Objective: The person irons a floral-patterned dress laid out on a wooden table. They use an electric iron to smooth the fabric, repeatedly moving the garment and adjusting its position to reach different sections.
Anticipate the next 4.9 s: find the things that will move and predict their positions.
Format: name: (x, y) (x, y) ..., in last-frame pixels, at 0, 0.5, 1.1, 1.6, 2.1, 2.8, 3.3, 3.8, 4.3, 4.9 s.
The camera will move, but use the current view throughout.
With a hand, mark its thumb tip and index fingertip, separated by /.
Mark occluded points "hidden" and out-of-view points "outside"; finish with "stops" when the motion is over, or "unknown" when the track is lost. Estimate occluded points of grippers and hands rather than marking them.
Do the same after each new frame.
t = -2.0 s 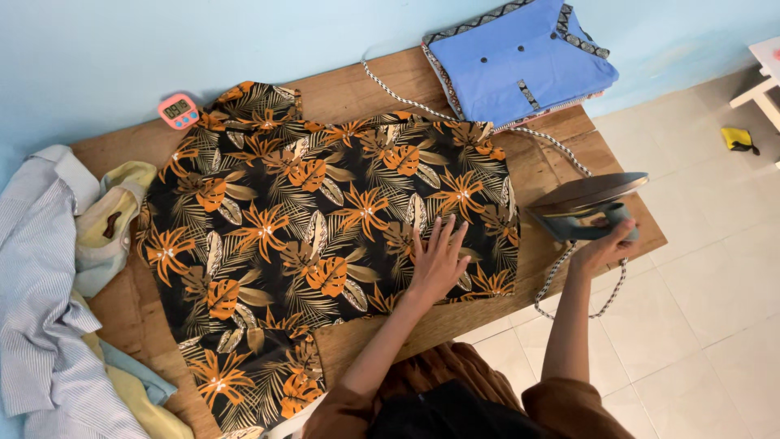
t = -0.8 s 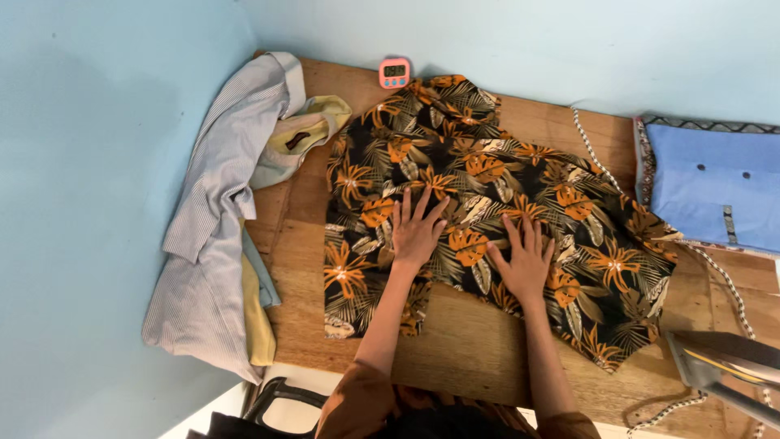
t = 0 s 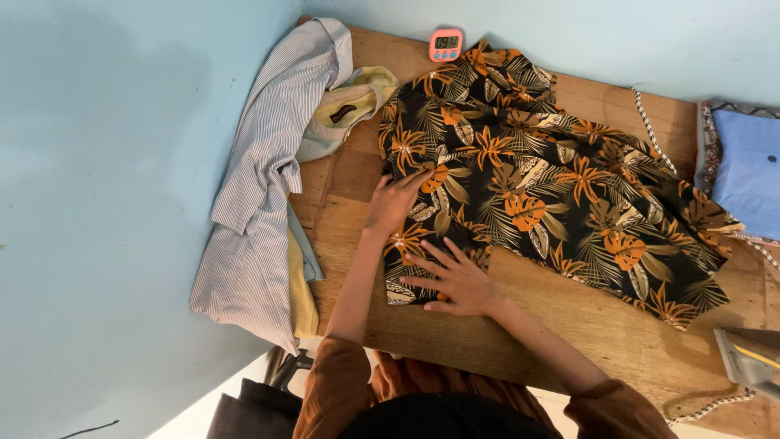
electric iron with braided cord: (753, 361) (753, 361) (779, 362) (565, 260) (450, 238) (441, 242) (440, 241) (440, 238) (439, 262) (454, 242)
left hand: (416, 190)/(428, 170) (517, 241)/(536, 223) (574, 273)/(594, 261) (392, 207)/(396, 189) (376, 187)/(385, 175) stops
right hand: (422, 306)/(402, 275) (699, 352)/(733, 353) outside (582, 274)/(610, 261) (422, 224)/(444, 212) (415, 224)/(437, 209) (418, 222)/(439, 211) (416, 218)/(435, 204) (410, 266)/(421, 243) (430, 232)/(444, 213)

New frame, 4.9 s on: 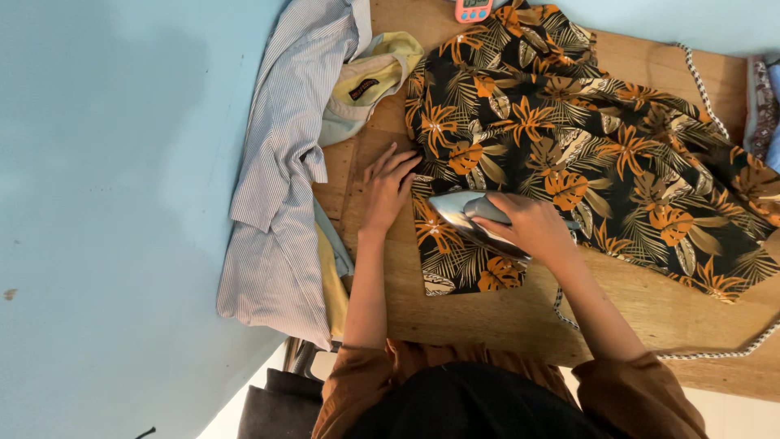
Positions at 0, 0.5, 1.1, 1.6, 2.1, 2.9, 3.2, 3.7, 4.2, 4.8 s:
black and orange floral garment: (568, 159) (567, 156) (569, 159) (569, 157) (569, 158) (564, 160) (564, 160) (564, 160) (561, 169) (561, 241)
electric iron with braided cord: (485, 221) (480, 238) (475, 256) (481, 258) (485, 249) (513, 262) (689, 278) outside outside outside
left hand: (412, 175)/(418, 157) (412, 175)/(418, 157) (413, 173)/(418, 156) (412, 174)/(418, 156) (411, 173)/(417, 155) (408, 173)/(415, 156) (462, 196)/(475, 176) (642, 284)/(673, 272) (553, 245)/(552, 196) (499, 344)/(492, 321)
right hand: (477, 222)/(491, 200) (474, 266)/(470, 236) (469, 283)/(470, 253) (472, 279)/(477, 254) (477, 250)/(492, 225) (533, 266)/(555, 247) (734, 297)/(760, 302) outside (754, 321)/outside (637, 357)/(624, 324)

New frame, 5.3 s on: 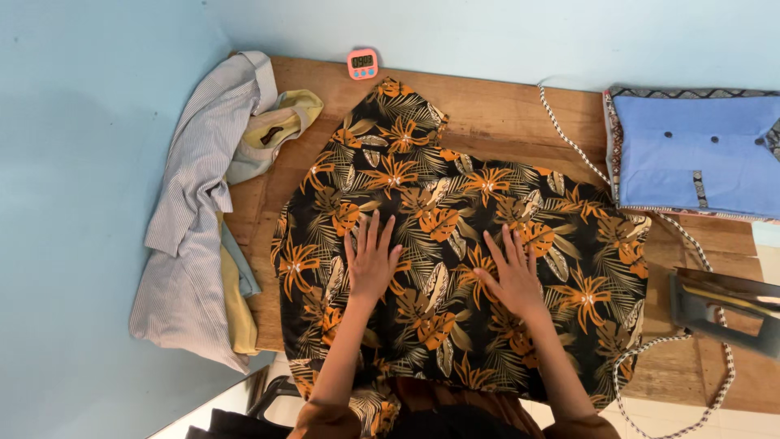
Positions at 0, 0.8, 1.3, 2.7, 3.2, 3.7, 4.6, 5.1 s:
left hand: (400, 244)/(391, 216) (342, 154)/(326, 139) (303, 184)/(291, 166) (461, 213)/(460, 184) (339, 227)/(337, 215) (280, 222)/(293, 216) (322, 176)/(287, 141) (375, 258)/(371, 230)
right hand: (475, 270)/(488, 230) (501, 195)/(510, 150) (522, 222)/(522, 214) (577, 225)/(600, 206) (414, 184)/(421, 161) (398, 268)/(380, 260) (417, 215)/(414, 191) (457, 231)/(465, 204)

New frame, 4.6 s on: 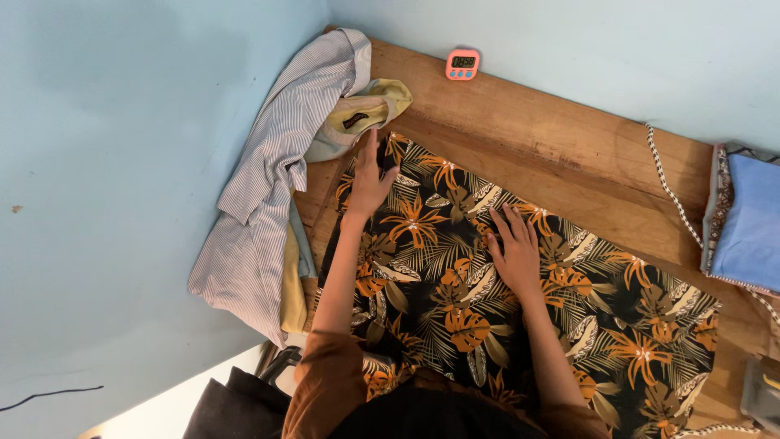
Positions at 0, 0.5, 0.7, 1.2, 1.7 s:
electric iron with braided cord: (763, 390) (763, 390) (763, 390) outside (752, 296)
left hand: (398, 171)/(372, 128) (437, 268)/(442, 241) (437, 269)/(446, 255) (595, 318)/(605, 312) (536, 237)/(546, 222)
right hand: (490, 234)/(493, 209) (527, 259)/(543, 232) (587, 280)/(611, 258) outside outside

